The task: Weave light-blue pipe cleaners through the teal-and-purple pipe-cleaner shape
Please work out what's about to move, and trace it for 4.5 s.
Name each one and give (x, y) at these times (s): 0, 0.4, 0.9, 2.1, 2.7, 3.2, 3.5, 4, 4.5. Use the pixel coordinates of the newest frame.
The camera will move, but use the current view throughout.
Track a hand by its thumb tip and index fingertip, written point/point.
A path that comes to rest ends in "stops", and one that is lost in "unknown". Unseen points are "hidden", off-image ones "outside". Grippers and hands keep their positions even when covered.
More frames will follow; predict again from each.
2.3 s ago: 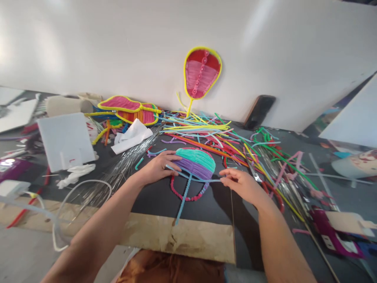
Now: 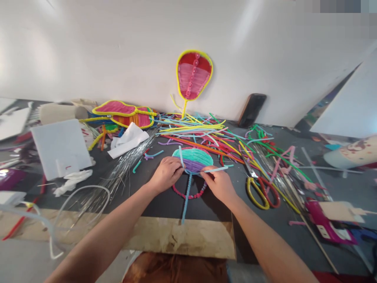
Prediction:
left hand: (184, 168)/(184, 170) (189, 177)/(190, 179) (188, 175)/(189, 177) (187, 176)/(189, 178) (189, 176)/(189, 177) (189, 178)/(189, 179) (190, 177)/(190, 177) (190, 176)/(190, 180) (191, 177)/(194, 177)
right hand: (202, 172)/(200, 174) (205, 175)/(202, 175) (201, 180)/(199, 182) (199, 179)/(198, 179) (199, 179)/(197, 180) (198, 177)/(196, 178) (197, 177)/(195, 178) (195, 179)/(195, 180) (194, 178)/(194, 180)

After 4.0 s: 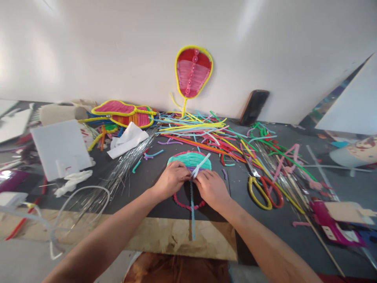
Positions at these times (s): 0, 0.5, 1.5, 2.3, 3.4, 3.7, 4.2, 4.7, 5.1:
left hand: (190, 176)/(190, 179) (191, 177)/(194, 177) (184, 171)/(184, 175) (185, 170)/(187, 172) (189, 187)/(194, 182) (184, 188)/(194, 181) stops
right hand: (195, 178)/(195, 180) (194, 178)/(194, 180) (207, 177)/(207, 181) (194, 180)/(191, 179) (197, 183)/(194, 182) (210, 172)/(209, 175) (212, 175)/(205, 175) (212, 179)/(211, 180) (214, 178)/(211, 178)

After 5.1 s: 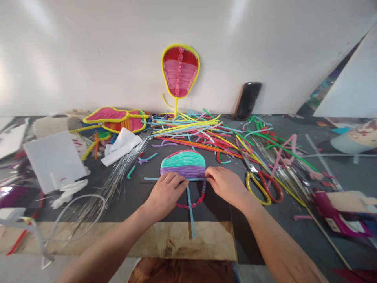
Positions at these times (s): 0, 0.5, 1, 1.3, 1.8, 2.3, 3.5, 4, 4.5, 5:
light-blue pipe cleaners: (190, 180) (190, 180) (190, 179) (186, 179) (182, 179) (181, 180) (182, 180) (188, 180) stops
left hand: (178, 188)/(189, 182) (177, 189)/(189, 182) (179, 188)/(189, 183) (175, 182)/(183, 179) (161, 179)/(166, 182) (160, 178)/(162, 181) (167, 179)/(173, 176) (179, 182)/(186, 182) (179, 184)/(191, 182) (179, 182)/(190, 181)
right hand: (210, 178)/(207, 178) (210, 179)/(206, 175) (202, 176)/(197, 176) (193, 182)/(186, 183) (198, 185)/(183, 182) (197, 186)/(183, 182) (195, 184)/(183, 181) (205, 174)/(207, 176) (207, 173)/(205, 174) (207, 173)/(203, 172)

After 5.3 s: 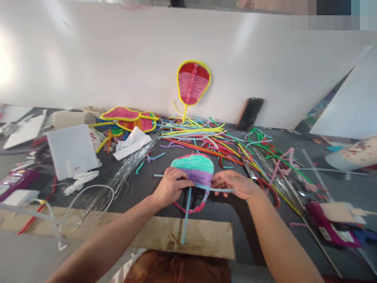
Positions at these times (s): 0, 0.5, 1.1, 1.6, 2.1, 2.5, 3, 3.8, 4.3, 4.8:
teal-and-purple pipe-cleaner shape: (191, 178) (191, 177) (200, 157) (201, 153) (188, 164) (185, 165) (180, 163) stops
light-blue pipe cleaners: (197, 186) (197, 185) (197, 160) (196, 158) (185, 169) (183, 169) (179, 168) stops
left hand: (183, 182)/(195, 185) (183, 181)/(196, 184) (162, 161)/(159, 156) (181, 157)/(175, 154) (198, 180)/(199, 186) (196, 177)/(200, 186) (193, 172)/(194, 175) (195, 174)/(193, 174) stops
right hand: (222, 175)/(210, 183) (202, 191)/(200, 183) (212, 171)/(211, 166) (210, 172)/(208, 166) (202, 182)/(197, 175) (200, 185)/(196, 180) (203, 177)/(202, 180) (200, 179)/(200, 183) stops

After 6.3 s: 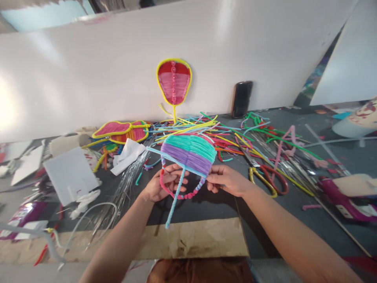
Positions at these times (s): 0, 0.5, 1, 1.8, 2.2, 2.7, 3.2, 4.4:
teal-and-purple pipe-cleaner shape: (186, 162) (179, 179) (178, 176) stops
light-blue pipe cleaners: (183, 166) (177, 185) stops
left hand: (177, 178)/(181, 169) (183, 193)/(194, 184) (188, 182)/(193, 182) (189, 182)/(193, 182) (190, 182)/(192, 179) (190, 182)/(192, 182) stops
right hand: (206, 178)/(208, 181) (203, 184)/(203, 186) (203, 182)/(200, 184) (203, 183)/(200, 186) (201, 184)/(196, 182) (201, 183)/(196, 181) (201, 179)/(199, 184) (203, 184)/(206, 188)

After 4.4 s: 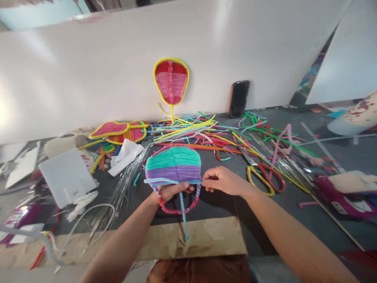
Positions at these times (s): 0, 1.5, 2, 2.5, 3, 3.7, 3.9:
left hand: (188, 183)/(192, 183) (188, 184)/(193, 188) (187, 180)/(189, 178) (186, 178)/(187, 171) (187, 178)/(190, 178) (186, 185)/(188, 180) (186, 184)/(188, 181)
right hand: (201, 183)/(204, 188) (201, 186)/(198, 187) (199, 180)/(198, 180) (200, 178)/(197, 179) (199, 176)/(199, 177) (200, 173)/(201, 174) (200, 173)/(201, 174)

